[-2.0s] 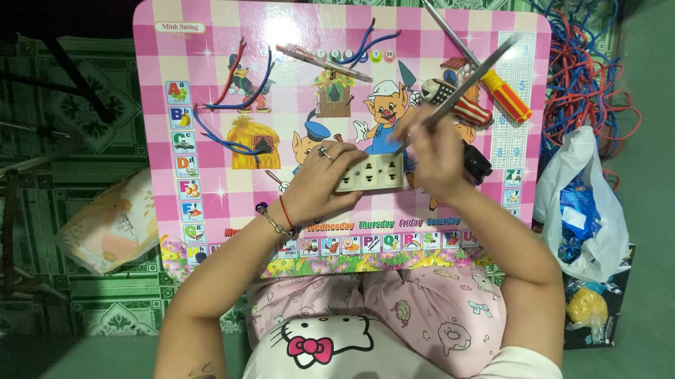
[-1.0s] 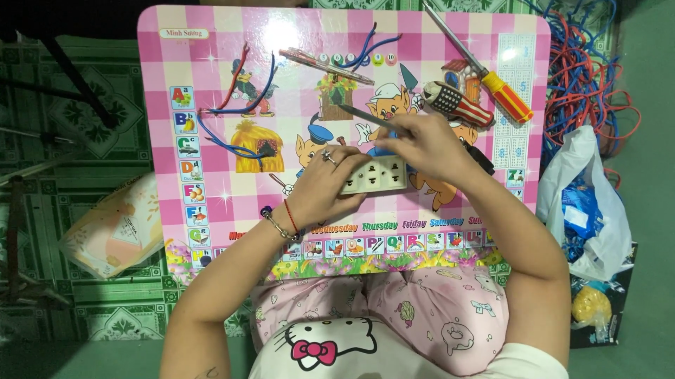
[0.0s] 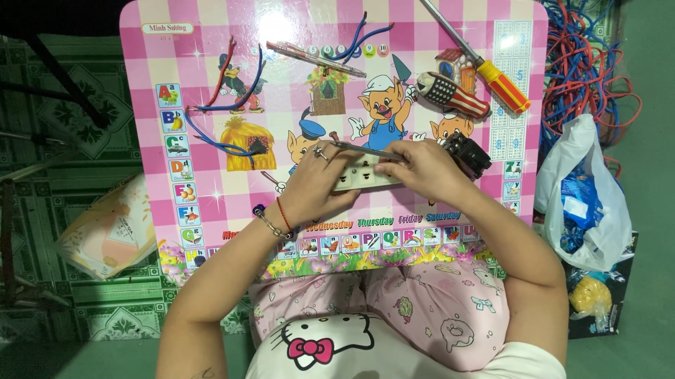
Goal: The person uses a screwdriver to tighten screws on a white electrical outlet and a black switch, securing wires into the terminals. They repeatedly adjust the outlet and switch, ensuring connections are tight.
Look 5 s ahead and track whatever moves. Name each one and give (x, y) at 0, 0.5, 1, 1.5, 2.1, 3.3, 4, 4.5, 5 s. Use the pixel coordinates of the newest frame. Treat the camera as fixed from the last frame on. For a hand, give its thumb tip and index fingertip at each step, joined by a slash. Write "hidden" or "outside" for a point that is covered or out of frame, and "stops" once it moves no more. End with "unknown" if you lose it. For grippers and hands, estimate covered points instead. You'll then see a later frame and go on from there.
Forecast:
thin metal screwdriver: (374, 152) (375, 148) (436, 142) (428, 158) (427, 165) (422, 160) (422, 149) (423, 151) (417, 159)
right hand: (382, 169)/(385, 167) (381, 166)/(384, 155) (404, 155)/(396, 162) (403, 162)/(395, 164) (400, 164)/(392, 164) (392, 167)/(392, 167) (386, 161)/(398, 160) (387, 166)/(387, 158) (393, 168)/(388, 166)

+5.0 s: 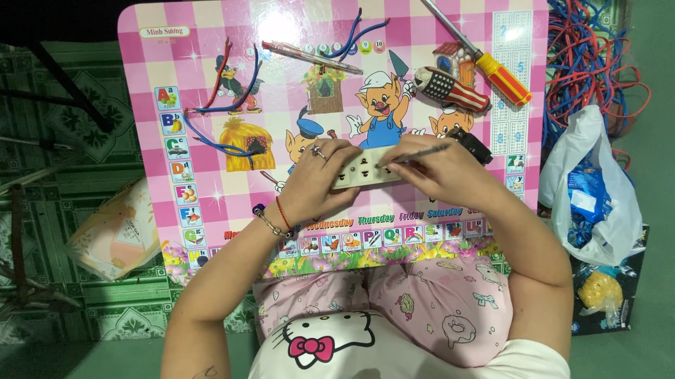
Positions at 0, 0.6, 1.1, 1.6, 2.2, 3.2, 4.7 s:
white electrical outlet: (365, 167) (364, 168) (363, 168) (364, 170) (365, 172) (288, 170) (292, 169)
black switch: (470, 146) (470, 146) (470, 146) (470, 146) (470, 146) (470, 146) (412, 164)
thin metal screwdriver: (416, 155) (421, 148) (408, 155) (411, 155) (396, 167) hidden (492, 150)
pair of short blue wires: (218, 145) (218, 145) (210, 140) (241, 101) (225, 100) stops
short red wire: (220, 77) (220, 77) (220, 77) (225, 65) stops
short blue wire: (242, 98) (242, 98) (242, 98) (240, 81) (233, 84) stops
left hand: (358, 188)/(359, 149) (357, 187)/(358, 149) (244, 163)/(257, 149) (245, 115)/(241, 89) (371, 190)/(371, 148) (368, 182)/(355, 165) (373, 170)/(369, 170)
right hand: (392, 165)/(386, 163) (391, 160)/(392, 159) (385, 166)/(381, 161) (389, 167)/(384, 161) (381, 167)/(383, 169) (507, 135)/(504, 117) (413, 170)/(408, 151)

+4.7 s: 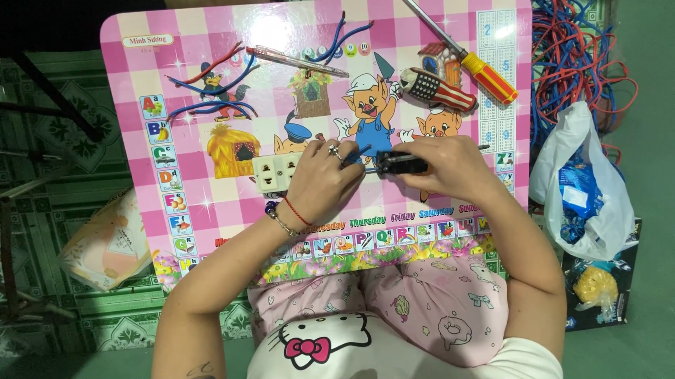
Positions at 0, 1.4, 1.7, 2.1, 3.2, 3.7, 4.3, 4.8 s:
left hand: (364, 170)/(360, 170) (360, 155)/(362, 150) (359, 159)/(359, 156) (357, 162)/(362, 157) (365, 160)/(363, 159) (365, 163)/(361, 159) (364, 165)/(356, 162) (365, 166)/(355, 162)
right hand: (403, 169)/(398, 150) (401, 174)/(394, 149) (401, 174)/(394, 149) (400, 175)/(390, 153) (399, 177)/(388, 155) (398, 178)/(388, 156) (398, 177)/(391, 151) (378, 168)/(378, 154)

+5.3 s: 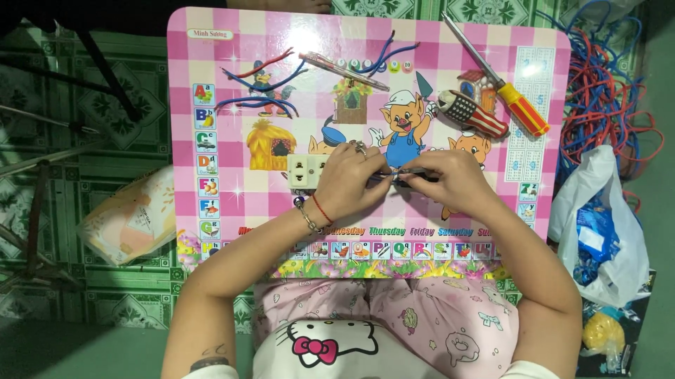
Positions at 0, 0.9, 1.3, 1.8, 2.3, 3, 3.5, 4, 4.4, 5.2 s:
left hand: (391, 177)/(383, 173) (389, 174)/(383, 173) (389, 173)/(381, 174) (388, 174)/(384, 173) (387, 176)/(383, 174) (387, 174)/(385, 172) (386, 171)/(381, 172) (390, 183)/(378, 176) (390, 181)/(379, 175) (389, 193)/(397, 159)
right hand: (410, 176)/(404, 172) (419, 192)/(421, 166) (423, 190)/(420, 167) (419, 190)/(417, 167) (418, 189)/(415, 166) (417, 190)/(415, 167) (413, 191)/(410, 171) stops

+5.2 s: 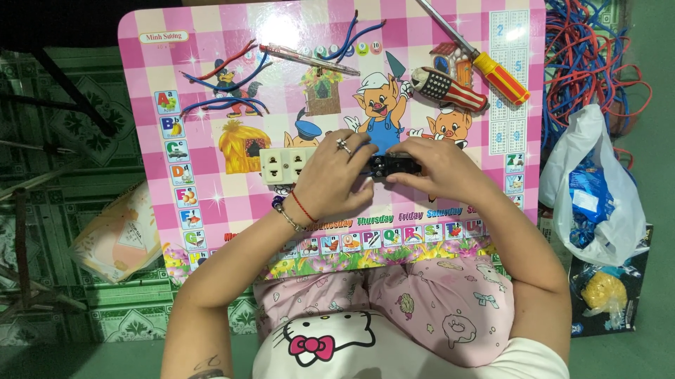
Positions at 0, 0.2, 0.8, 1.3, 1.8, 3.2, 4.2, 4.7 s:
thin metal screwdriver: hidden hidden (507, 150) (424, 155) (401, 155) (412, 153) (410, 147) (405, 163)
right hand: (393, 178)/(391, 153) (393, 180)/(391, 152) (523, 147)/(509, 143) (421, 151)/(416, 157) (394, 158)/(391, 159) (394, 155)/(395, 153) (387, 153)/(390, 152) (402, 163)/(386, 158)

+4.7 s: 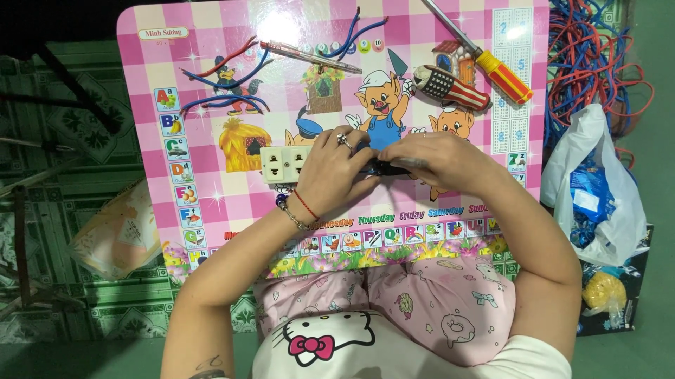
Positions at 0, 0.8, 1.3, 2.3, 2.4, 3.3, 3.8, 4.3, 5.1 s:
thin metal screwdriver: (405, 161) (414, 161) (435, 139) (415, 174) (417, 170) (414, 174) (418, 176) (421, 175) (414, 169)
left hand: (377, 176)/(376, 153) (375, 176)/(373, 152) (376, 177)/(373, 153) (369, 172)/(360, 164) (368, 169)/(359, 166) (369, 170)/(362, 164) (380, 173)/(376, 149) stops
right hand: (402, 161)/(386, 156) (384, 162)/(391, 161) (395, 151)/(403, 151) (387, 177)/(396, 173) (387, 175)/(397, 170) (385, 180)/(392, 174) (396, 176)/(392, 174) (396, 175)/(393, 177) (393, 174)/(390, 171)

